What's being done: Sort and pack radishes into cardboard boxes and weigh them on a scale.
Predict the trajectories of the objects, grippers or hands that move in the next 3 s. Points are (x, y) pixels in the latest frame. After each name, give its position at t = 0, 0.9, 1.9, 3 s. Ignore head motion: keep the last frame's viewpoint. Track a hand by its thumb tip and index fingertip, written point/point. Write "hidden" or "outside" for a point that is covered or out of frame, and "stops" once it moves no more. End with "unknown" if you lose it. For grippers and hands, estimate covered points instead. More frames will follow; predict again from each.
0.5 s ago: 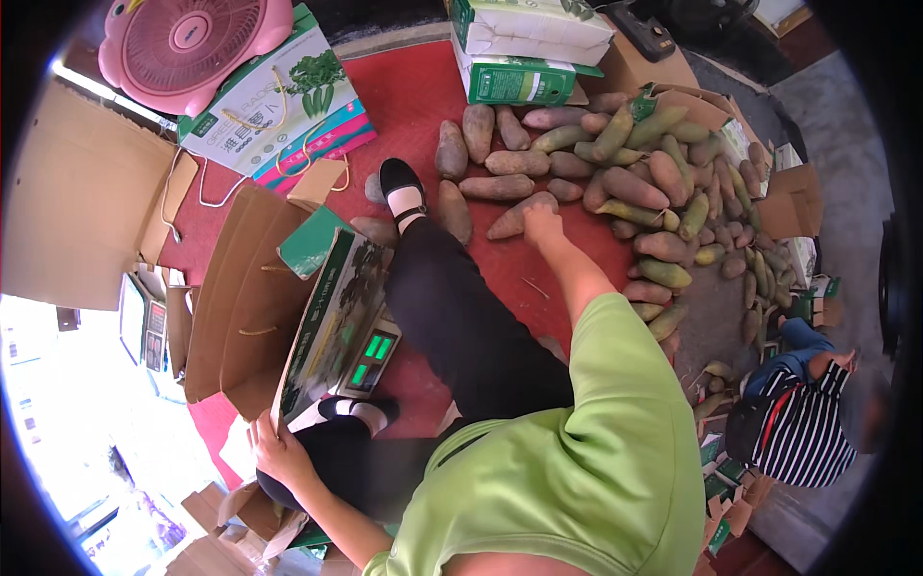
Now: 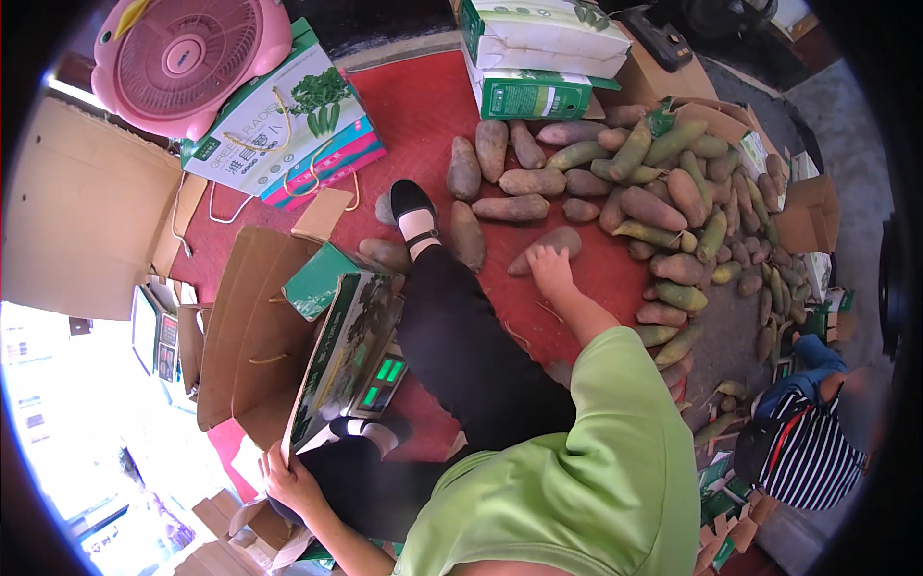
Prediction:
tapered reddish-brown radish: (545, 249) (551, 303) (253, 358) hidden
right hand: (538, 267)/(530, 249) (551, 313)/(554, 284) (271, 359)/(242, 337) (557, 369)/(559, 345)

